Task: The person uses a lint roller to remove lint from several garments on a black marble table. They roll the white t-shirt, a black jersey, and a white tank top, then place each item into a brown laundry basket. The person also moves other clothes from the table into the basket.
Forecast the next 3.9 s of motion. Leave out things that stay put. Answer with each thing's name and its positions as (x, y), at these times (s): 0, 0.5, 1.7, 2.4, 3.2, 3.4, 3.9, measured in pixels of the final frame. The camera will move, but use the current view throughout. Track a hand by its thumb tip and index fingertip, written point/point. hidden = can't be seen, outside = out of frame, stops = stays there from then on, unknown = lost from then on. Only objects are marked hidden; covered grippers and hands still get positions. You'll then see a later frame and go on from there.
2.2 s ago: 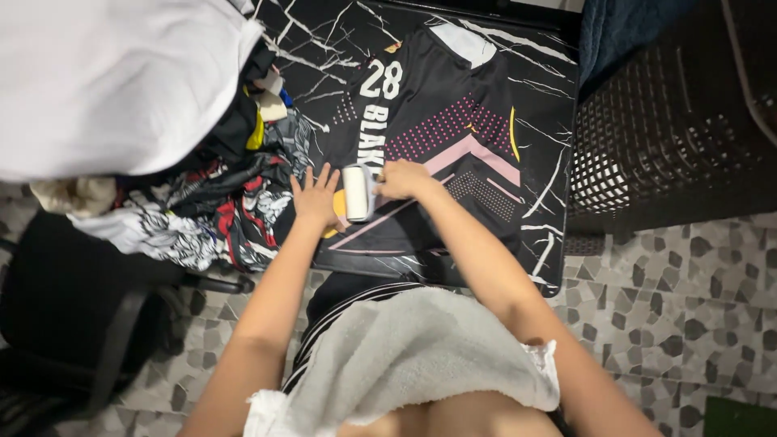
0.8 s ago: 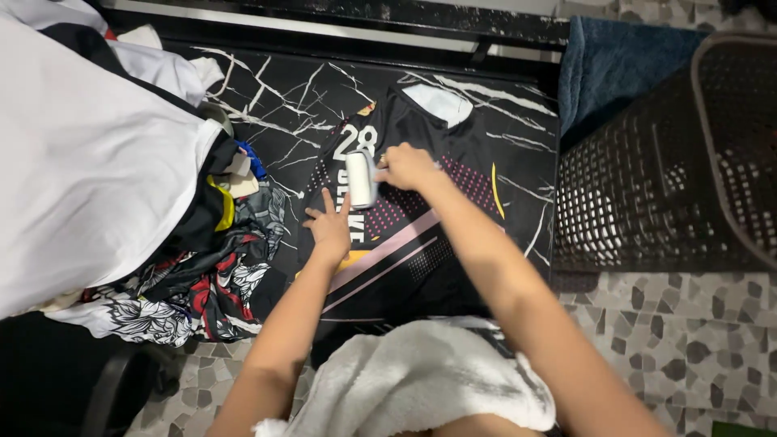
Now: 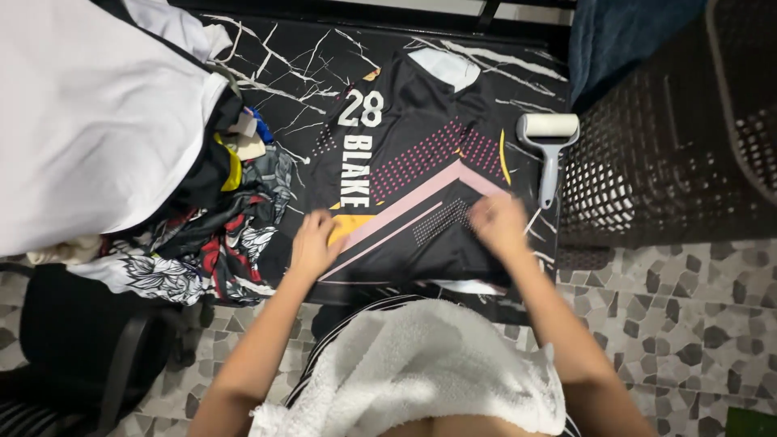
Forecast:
lint roller: (549, 143) (549, 143) (549, 143) (549, 143) (535, 126) (540, 125) (382, 199)
black jersey with pink and yellow print: (415, 176) (409, 187) (417, 230) (408, 125) (402, 178) stops
left hand: (347, 244)/(337, 225) (337, 244)/(333, 243) (299, 126)/(316, 112) (221, 150)/(241, 130) (335, 265)/(335, 228) (331, 275)/(332, 232) (334, 274)/(332, 213)
right hand: (475, 221)/(483, 212) (455, 236)/(451, 237) (562, 200)/(536, 190) (572, 194)/(553, 167) (519, 169)/(531, 165) (518, 160)/(525, 161) (415, 201)/(422, 197)

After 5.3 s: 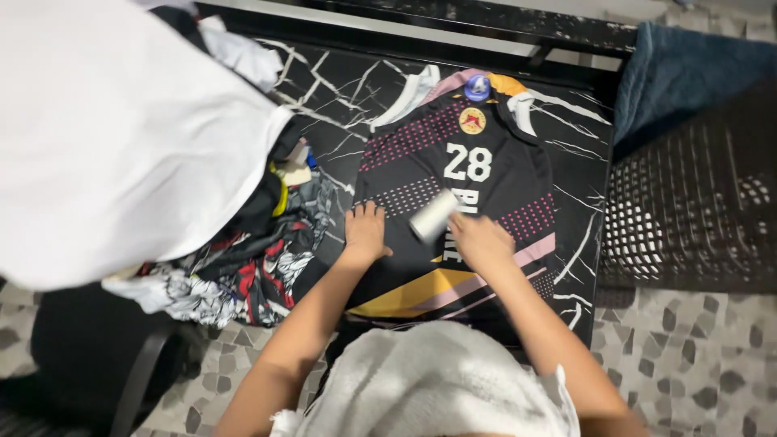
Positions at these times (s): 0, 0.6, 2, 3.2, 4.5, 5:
lint roller: (442, 220) (446, 120) (534, 224) (666, 305) (572, 337) (416, 204)
black jersey with pink and yellow print: (452, 204) (452, 204) (452, 204) (461, 206) (461, 217) (455, 217)
left hand: (388, 257)/(380, 209) (381, 253)/(392, 191) (378, 247)/(342, 218) (435, 179)/(429, 135) (379, 292)/(364, 261) (387, 281)/(382, 242)
right hand: (451, 225)/(449, 216) (437, 144)/(439, 140) (483, 235)/(483, 235) (555, 248)/(557, 240) (537, 317)/(546, 290) (422, 191)/(425, 177)

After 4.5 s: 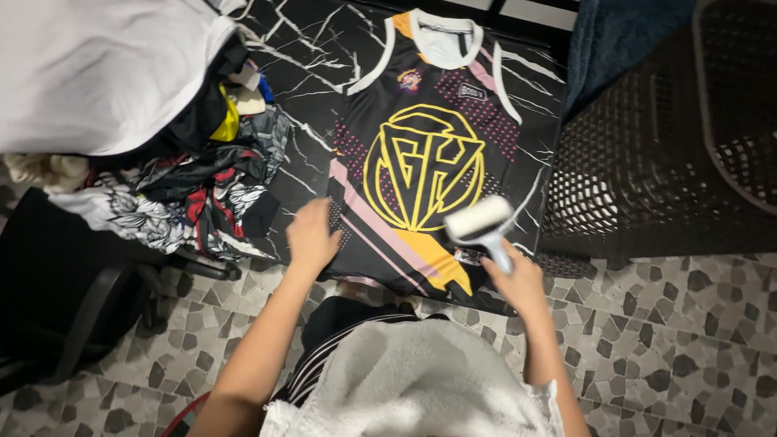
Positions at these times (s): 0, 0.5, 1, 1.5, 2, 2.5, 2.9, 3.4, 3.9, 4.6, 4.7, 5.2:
lint roller: (484, 232) (375, 118) (428, 199) (416, 90) (460, 150) (474, 184) (506, 142) (477, 171) (384, 168) (375, 221) (396, 221) (516, 219)
black jersey with pink and yellow print: (425, 168) (420, 169) (420, 169) (420, 169) (420, 169) (420, 169) (420, 169) (429, 175) (427, 148) stops
left hand: (341, 237)/(328, 206) (350, 228)/(348, 190) (367, 202)/(367, 146) (359, 200)/(363, 135) (358, 200)/(359, 133) (359, 201)/(360, 133) (362, 188)/(353, 138) (345, 149)/(334, 136) (342, 216)/(342, 186) (334, 222)/(313, 172) (332, 220)/(309, 169) (409, 216)/(385, 205)
right hand: (487, 264)/(499, 241) (388, 138)/(392, 125) (435, 219)/(443, 208) (418, 113)/(426, 108) (463, 169)/(470, 163) (476, 201)/(485, 193) (504, 165)/(515, 157) (466, 200)/(485, 192) (398, 183)/(411, 182) (394, 220)/(407, 215) (415, 227)/(429, 227) (509, 245)/(521, 245)

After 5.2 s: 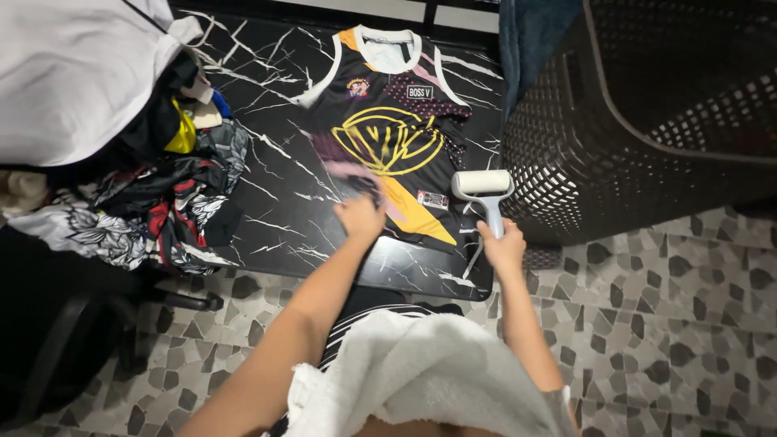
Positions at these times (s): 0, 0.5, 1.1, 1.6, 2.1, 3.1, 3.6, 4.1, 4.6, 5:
lint roller: (486, 197) (450, 191) (443, 193) stops
black jersey with pink and yellow print: (391, 137) (332, 107) (3, 52) outside (17, 54) stops
white tank top: hidden hidden hidden hidden hidden (579, 182) (579, 182) (570, 178) (580, 166) outside
left hand: (387, 209)/(364, 201) (270, 117)/(291, 109) outside outside (314, 132)/(313, 113) (598, 86)/(619, 24) (557, 125)/(582, 93) (577, 113)/(591, 83) (580, 113)/(592, 91) (554, 168)/(564, 116)
right hand: (484, 224)/(496, 225) (425, 218)/(459, 190) (218, 56)/(204, 15) (140, 63)/(137, 2) (327, 136)/(331, 118) (649, 216)/(639, 207) (575, 183)/(559, 168) (559, 222)/(563, 212) (546, 149)/(553, 147) (715, 88)/(726, 78)

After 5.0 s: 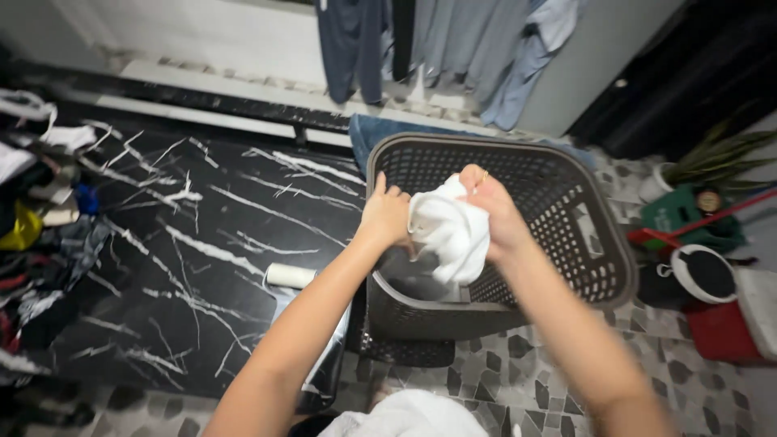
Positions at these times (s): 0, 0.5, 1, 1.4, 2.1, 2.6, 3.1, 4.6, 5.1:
white tank top: (449, 233) (22, 263) outside (48, 253) (12, 228) outside outside outside (46, 242)
left hand: (397, 264)/(405, 217) (85, 232)/(116, 176) (118, 260)/(127, 221) (154, 244)/(174, 240) (88, 235)/(119, 197) (80, 218)/(112, 207) (71, 215)/(83, 225) outside (101, 292)/(139, 249)
right hand: (456, 202)/(464, 195) (273, 231)/(278, 207) (146, 243)/(152, 232) (184, 217)/(197, 200) (181, 212)/(174, 206) (113, 224)/(130, 214) (200, 218)/(188, 207) (256, 228)/(248, 223) (181, 222)/(172, 224)

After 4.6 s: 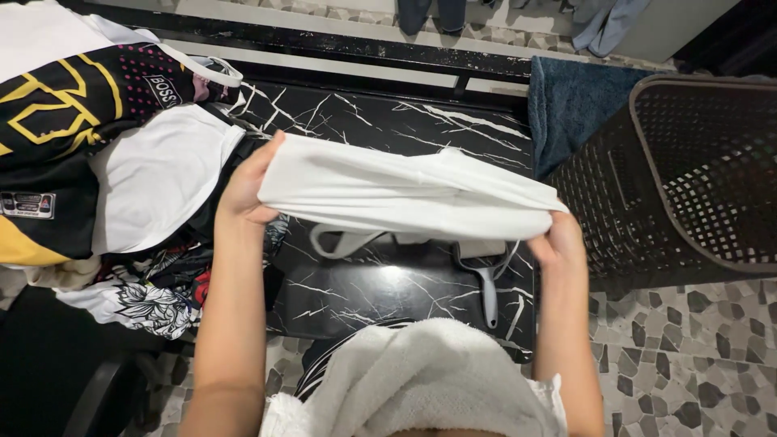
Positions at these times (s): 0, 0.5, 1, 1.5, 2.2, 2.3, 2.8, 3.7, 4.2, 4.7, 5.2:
lint roller: (483, 267) (483, 267) (483, 267) (483, 267) (483, 267) (483, 267) (483, 267) (483, 267) (483, 267) (512, 223) (469, 232)
white tank top: (407, 194) (428, 230) (403, 184) (372, 210) (402, 134) (398, 85) (358, 227) (405, 144) (396, 185) (391, 188) (392, 200)
left hand: (272, 133)/(303, 141) (407, 272)/(409, 228) (268, 148)/(277, 131) (225, 197)/(226, 191) (244, 75)/(260, 48) (245, 83)/(250, 54) (159, 214)/(174, 208) (261, 158)/(264, 148) (301, 279)/(293, 267) (291, 286)/(287, 284) (296, 306)/(304, 292)
right hand: (548, 197)/(540, 194) (482, 198)/(457, 200) (537, 195)/(534, 187) (536, 205)/(525, 199) (571, 123)/(569, 107) (571, 130)/(574, 114) (565, 233)/(546, 221) (547, 190)/(538, 171) (501, 273)/(508, 267) (514, 272)/(530, 279) (496, 288)/(519, 285)

